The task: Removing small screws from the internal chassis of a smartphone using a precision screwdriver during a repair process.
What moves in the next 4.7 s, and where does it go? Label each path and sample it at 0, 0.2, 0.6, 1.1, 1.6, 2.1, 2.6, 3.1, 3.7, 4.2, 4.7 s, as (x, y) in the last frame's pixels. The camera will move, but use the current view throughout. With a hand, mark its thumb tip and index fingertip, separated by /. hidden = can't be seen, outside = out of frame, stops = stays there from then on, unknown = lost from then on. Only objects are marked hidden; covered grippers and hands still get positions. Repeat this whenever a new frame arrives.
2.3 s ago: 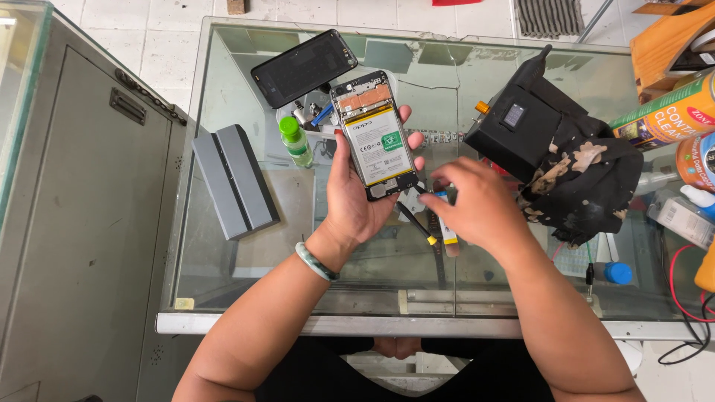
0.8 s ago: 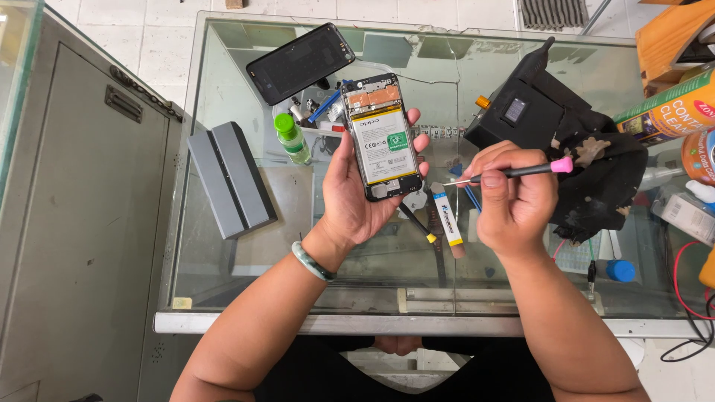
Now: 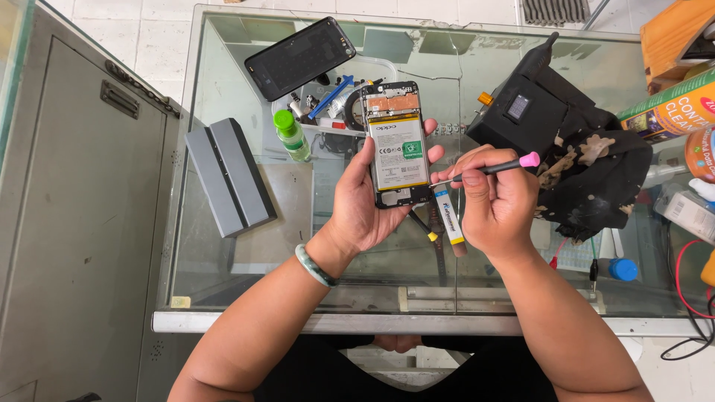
opened smartphone with exposed battery: (397, 144) (396, 144) (396, 144) (396, 144) (395, 143) (384, 138) (373, 129) (370, 125) (386, 126) (392, 133) (383, 131)
black precision screwdriver with pink cap: (487, 171) (489, 170) (486, 173) (481, 178) (471, 182) (473, 183) (451, 197) (443, 194) (446, 187) (442, 184) (437, 181)
left hand: (374, 135)/(417, 122) (372, 131)/(416, 120) (374, 136)/(416, 124) (372, 133)/(415, 122) (376, 143)/(401, 118) (384, 145)/(391, 117) (371, 137)/(375, 108) (370, 134)/(373, 102) (380, 146)/(388, 102) (385, 161)/(394, 112) (377, 153)/(384, 104)
right hand: (472, 166)/(465, 176) (475, 165)/(465, 175) (471, 171)/(462, 178) (463, 175)/(457, 182) (438, 172)/(466, 194) (456, 158)/(454, 189) (430, 192)/(433, 190) (426, 199)/(429, 189) (438, 189)/(445, 184) (438, 187)/(444, 179) (447, 181)/(446, 187)

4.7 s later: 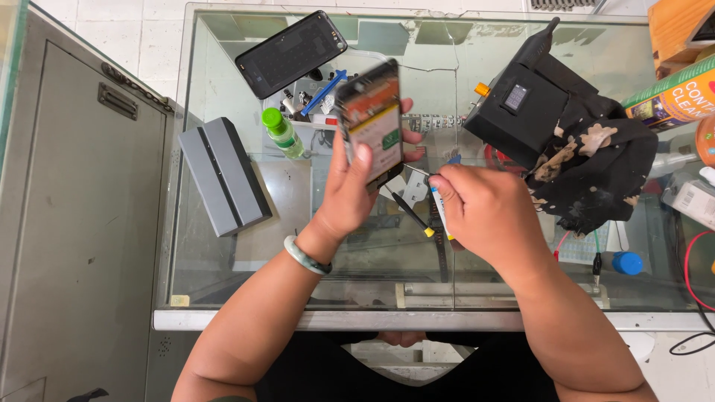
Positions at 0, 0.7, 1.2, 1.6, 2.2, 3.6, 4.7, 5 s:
opened smartphone with exposed battery: (372, 126) (351, 125) (343, 126) (344, 127) (343, 130) (375, 151) (377, 144) (379, 143)
black precision screwdriver with pink cap: (430, 175) (462, 184) (438, 191) (439, 192) (437, 191) (438, 191) (446, 192) (445, 191)
left hand: (367, 149)/(373, 98) (401, 178)/(380, 107) (396, 169)/(374, 110) (397, 169)/(377, 111) (398, 173)/(382, 117) (401, 175)/(399, 132) stops
right hand: (440, 175)/(440, 181) (462, 181)/(464, 177) (448, 192)/(442, 193) (456, 187)/(444, 197) (456, 187)/(443, 195) (433, 189)/(433, 189) (432, 191)/(442, 196) (441, 186)/(443, 202)

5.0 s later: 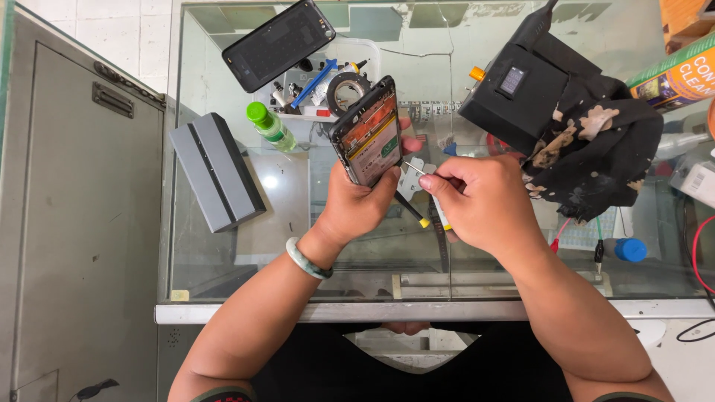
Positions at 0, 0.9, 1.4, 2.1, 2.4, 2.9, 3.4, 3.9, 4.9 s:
opened smartphone with exposed battery: (369, 134) (372, 135) (369, 135) (329, 123) (328, 123) (326, 123) (328, 124) (353, 140) (378, 126)
black precision screwdriver with pink cap: (438, 181) (444, 188) (428, 180) (454, 182) (442, 179) (441, 180) (441, 181) (438, 182) (424, 175)
left hand: (394, 167)/(392, 126) (395, 170)/(399, 124) (395, 168)/(397, 127) (388, 171)/(366, 114) (390, 168)/(371, 117) (389, 165)/(364, 116) (391, 167)/(368, 118) (395, 169)/(403, 145) (394, 154)/(412, 127)
right hand: (433, 177)/(436, 192) (433, 186)/(441, 189) (433, 177)/(425, 199) (436, 177)/(444, 171) (429, 171)/(434, 172) (428, 174)/(436, 174) (429, 173)/(436, 176) (435, 177)/(435, 179) (410, 181)/(424, 183)

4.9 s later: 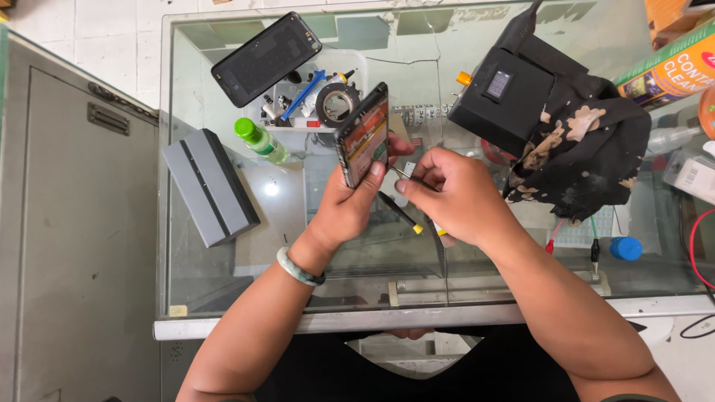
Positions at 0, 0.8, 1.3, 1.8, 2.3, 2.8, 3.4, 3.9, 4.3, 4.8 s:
opened smartphone with exposed battery: (365, 136) (368, 135) (372, 130) (372, 132) (358, 122) (380, 131) (335, 129) (337, 131) (335, 129) (348, 129)
black precision screwdriver with pink cap: (414, 182) (412, 178) (410, 177) (410, 176) (402, 170) (412, 182) (461, 141) (421, 168) (417, 176) (415, 193)
left hand: (382, 163)/(399, 135) (381, 162)/(400, 139) (380, 159)/(397, 139) (381, 160)/(397, 136) (370, 145)/(390, 134) (385, 158)/(400, 139) (321, 132)/(367, 105) (297, 129)/(369, 107) (293, 129)/(365, 104) (309, 129)/(373, 107)
right hand: (400, 189)/(414, 190) (415, 176)/(411, 187) (419, 176)/(428, 189) (408, 175)/(409, 187) (418, 175)/(412, 173) (407, 181)/(413, 187) (476, 136)/(461, 146) (418, 173)/(423, 166) (407, 182)/(420, 178) (245, 251)/(247, 256)

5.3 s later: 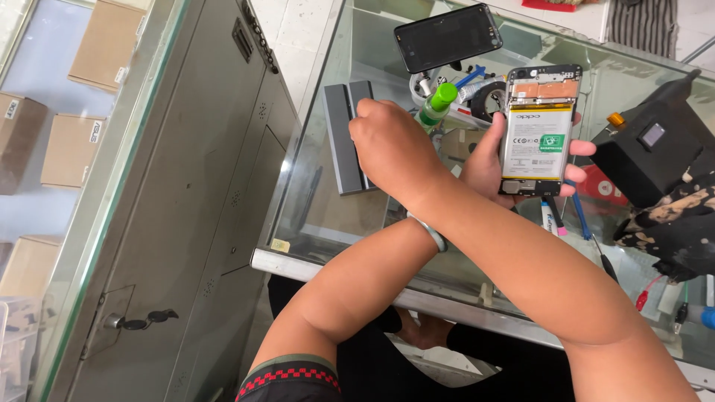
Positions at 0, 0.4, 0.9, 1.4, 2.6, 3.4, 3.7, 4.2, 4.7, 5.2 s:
opened smartphone with exposed battery: (538, 131) (536, 132) (539, 135) (535, 136) (529, 131) (526, 109) (529, 126) (521, 120) (523, 121) (515, 119)
left hand: (500, 112)/(577, 119) (498, 112)/(573, 119) (500, 116)/(575, 123) (499, 116)/(570, 125) (493, 110)/(564, 118) (492, 115)/(569, 116) (493, 111)/(559, 111) (482, 121)/(552, 120) (483, 123)/(556, 123) (479, 119)/(547, 114)
right hand: (388, 139)/(381, 153) (392, 149)/(379, 163) (374, 141)/(384, 152) (382, 152)/(386, 178) (379, 187)/(398, 204) (485, 176)/(489, 178) (589, 160)/(598, 162) (541, 180)/(542, 186) (544, 185)/(545, 189) (537, 182)/(531, 191)

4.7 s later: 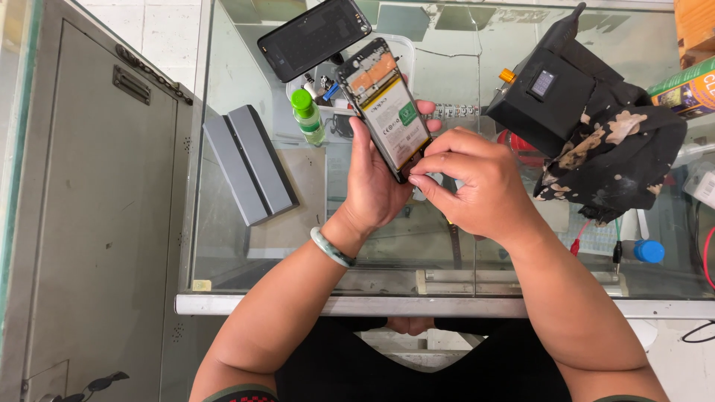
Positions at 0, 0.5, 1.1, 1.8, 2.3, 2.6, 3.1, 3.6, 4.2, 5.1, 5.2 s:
opened smartphone with exposed battery: (385, 108) (379, 108) (371, 113) (370, 114) (377, 115) (379, 117) (383, 110) (387, 110) (386, 108) (368, 107) (368, 107)
black precision screwdriver with pink cap: (462, 177) (462, 177) (462, 177) (462, 177) (462, 177) (462, 177) (462, 177) (477, 153) (531, 109) (460, 160) (456, 169)
left hand: (345, 121)/(420, 102) (342, 117)/(410, 94) (341, 125)/(400, 107) (335, 118)/(392, 103) (347, 122)/(406, 110) (338, 111)/(401, 97) (344, 104)/(407, 83) (347, 104)/(418, 88) (345, 104)/(415, 82) (334, 108)/(390, 79) (337, 111)/(389, 78)
right hand: (416, 170)/(415, 175) (408, 170)/(405, 180) (405, 168)/(401, 181) (399, 164)/(398, 171) (411, 168)/(402, 180) (412, 170)/(419, 166) (484, 160)/(499, 170) (475, 159)/(481, 160) (499, 122)/(532, 88) (455, 165)/(455, 154) (450, 170)/(452, 165)

